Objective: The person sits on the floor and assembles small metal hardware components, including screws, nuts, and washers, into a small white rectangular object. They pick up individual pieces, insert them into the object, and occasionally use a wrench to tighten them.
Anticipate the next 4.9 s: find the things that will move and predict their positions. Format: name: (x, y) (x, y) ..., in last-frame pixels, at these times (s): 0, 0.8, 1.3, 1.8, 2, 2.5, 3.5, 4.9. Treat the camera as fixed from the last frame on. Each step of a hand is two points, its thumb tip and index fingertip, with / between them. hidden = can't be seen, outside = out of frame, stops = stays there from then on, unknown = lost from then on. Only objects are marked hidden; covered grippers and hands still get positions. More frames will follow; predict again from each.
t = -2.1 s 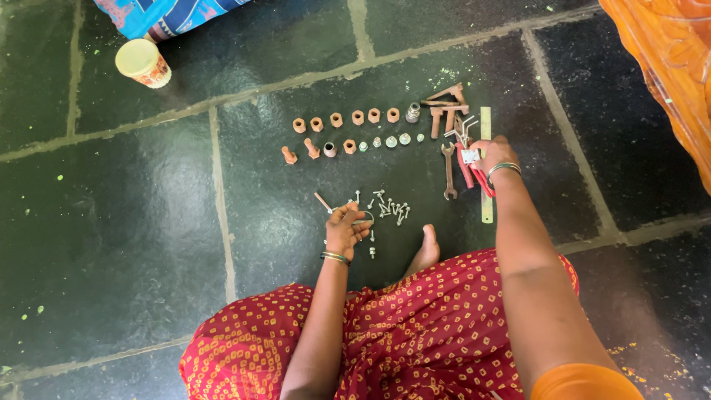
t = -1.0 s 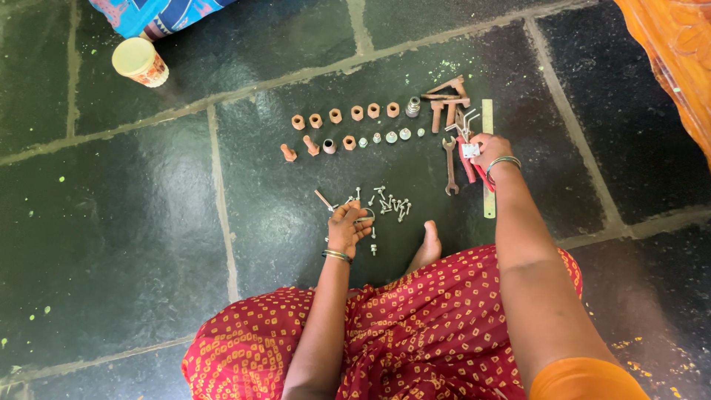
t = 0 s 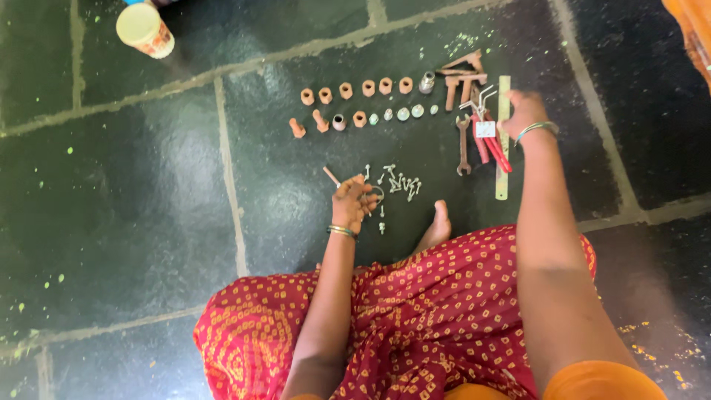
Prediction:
metal ring linchpin: (374, 196) (374, 196) (371, 198) (361, 173) (363, 177) (363, 186) (366, 185) (370, 190)
left hand: (359, 179)/(362, 179) (321, 183)/(319, 179) (328, 184)/(325, 179) (359, 177)/(358, 168) (360, 177)/(361, 173) (364, 179)/(364, 176) (376, 189)/(368, 176) (366, 185)/(365, 178)
right hand: (499, 127)/(508, 96) (424, 188)/(422, 170) (380, 196)/(373, 193) (372, 185)/(372, 182) (371, 175)/(369, 181) (366, 177)/(368, 183) (373, 176)/(366, 175) (372, 184)/(373, 181)

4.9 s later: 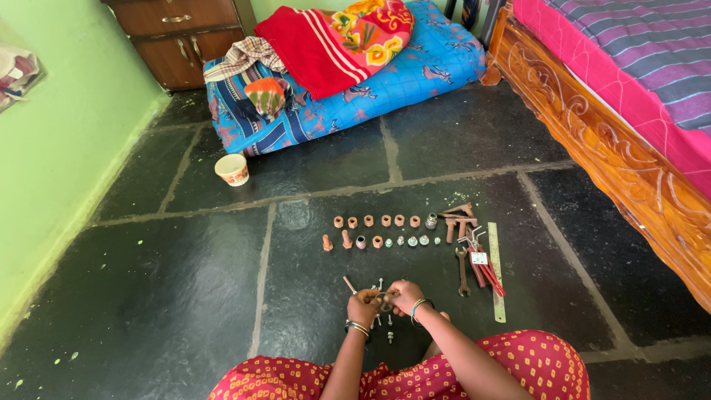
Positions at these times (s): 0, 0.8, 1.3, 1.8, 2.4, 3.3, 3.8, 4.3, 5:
metal ring linchpin: (383, 301) (383, 299) (384, 297) (381, 301) (382, 292) (464, 261) (462, 252) (461, 241) (453, 240)
left hand: (380, 297)/(380, 291) (383, 294)/(382, 293) (381, 293)/(378, 291) (377, 289)/(380, 292) (378, 292)/(376, 284) (376, 293)/(374, 287) (376, 292)/(376, 287) (378, 290)/(379, 286) (350, 283)/(348, 278)
right hand: (385, 297)/(386, 296) (381, 302)/(385, 303) (388, 297)/(381, 298) (384, 297)/(381, 300) (386, 301)/(378, 287) (459, 265)/(462, 260) (458, 255)/(460, 255) (457, 245)/(459, 244) (422, 259)/(423, 256)

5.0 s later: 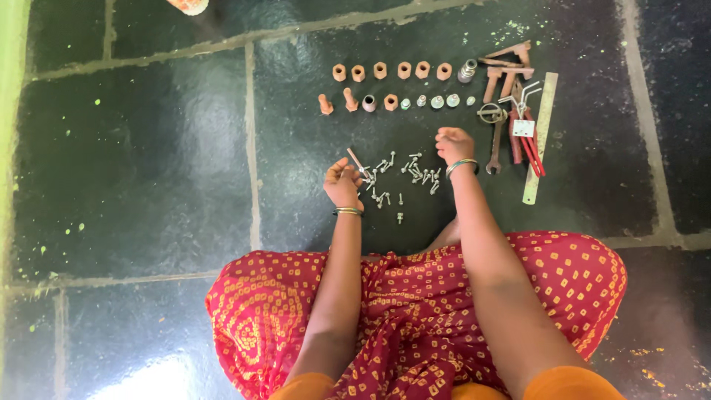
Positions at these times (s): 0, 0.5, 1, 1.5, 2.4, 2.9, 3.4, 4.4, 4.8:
thin rusty metal rod: (355, 159) (355, 159) (355, 159) (355, 159) hidden hidden (376, 171) stops
left hand: (350, 167)/(348, 160) (346, 163)/(344, 158) (356, 169)/(354, 161) (366, 186)/(364, 166) (361, 182)/(361, 179) (367, 178)/(368, 176) (370, 179)/(371, 176) (362, 177)/(361, 174) (361, 173)/(360, 168)
right hand: (438, 135)/(439, 130) (365, 186)/(364, 161) (372, 197)/(362, 179) (370, 195)/(363, 181) (372, 204)/(366, 186) (369, 179)/(373, 176) (370, 176)/(374, 176) (379, 165)/(378, 170) (378, 168)/(377, 168)

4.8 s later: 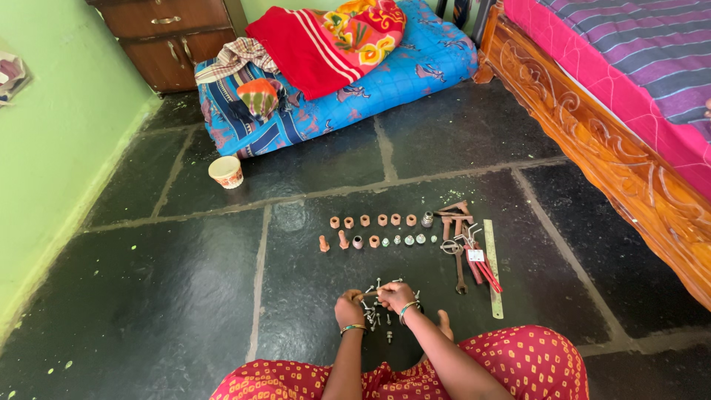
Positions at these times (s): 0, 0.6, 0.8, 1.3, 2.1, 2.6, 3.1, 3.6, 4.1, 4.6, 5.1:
thin rusty metal rod: (370, 293) (365, 297) (364, 297) (361, 294) (367, 288) (427, 249) (458, 250) (456, 249) (446, 264) stops
pile of small silver screws: (384, 308) (384, 308) (384, 308) (384, 308) (384, 308) (384, 308) (384, 308) (384, 308) (388, 267) (373, 273) (377, 295)
left hand: (359, 294)/(358, 290) (352, 289)/(352, 284) (356, 287)/(351, 282) (366, 293)/(352, 279) (371, 297)/(360, 280) (362, 295)/(359, 286) (363, 292)/(361, 285) (360, 292)/(357, 286) (362, 312)/(345, 298) (354, 306)/(345, 298) (349, 291)/(347, 288)
right hand: (374, 288)/(373, 288) (370, 300)/(370, 297) (370, 304)/(371, 302) (368, 305)/(370, 305) (368, 303)/(372, 303) (422, 264)/(425, 266) (452, 269)/(457, 272) (462, 271)/(466, 271) (420, 304)/(430, 277) (397, 323)/(395, 290) (387, 317)/(386, 315)

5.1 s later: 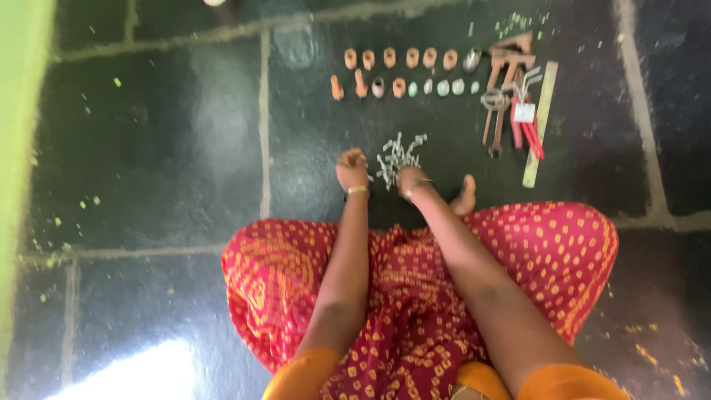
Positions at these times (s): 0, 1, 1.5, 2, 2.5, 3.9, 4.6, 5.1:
short silver bolt with nut: (399, 193) (393, 168) (392, 171) (391, 160) stops
left hand: (363, 156)/(361, 153) (390, 170)/(390, 166) (384, 174)/(387, 171) (383, 159)/(384, 158) stops
right hand: (400, 183)/(399, 181) (396, 168)/(394, 161) (396, 174)/(394, 168) (395, 162)/(394, 155) (395, 162)/(393, 158) (394, 170)/(392, 161) (392, 167)/(391, 161) (394, 163)/(393, 161)

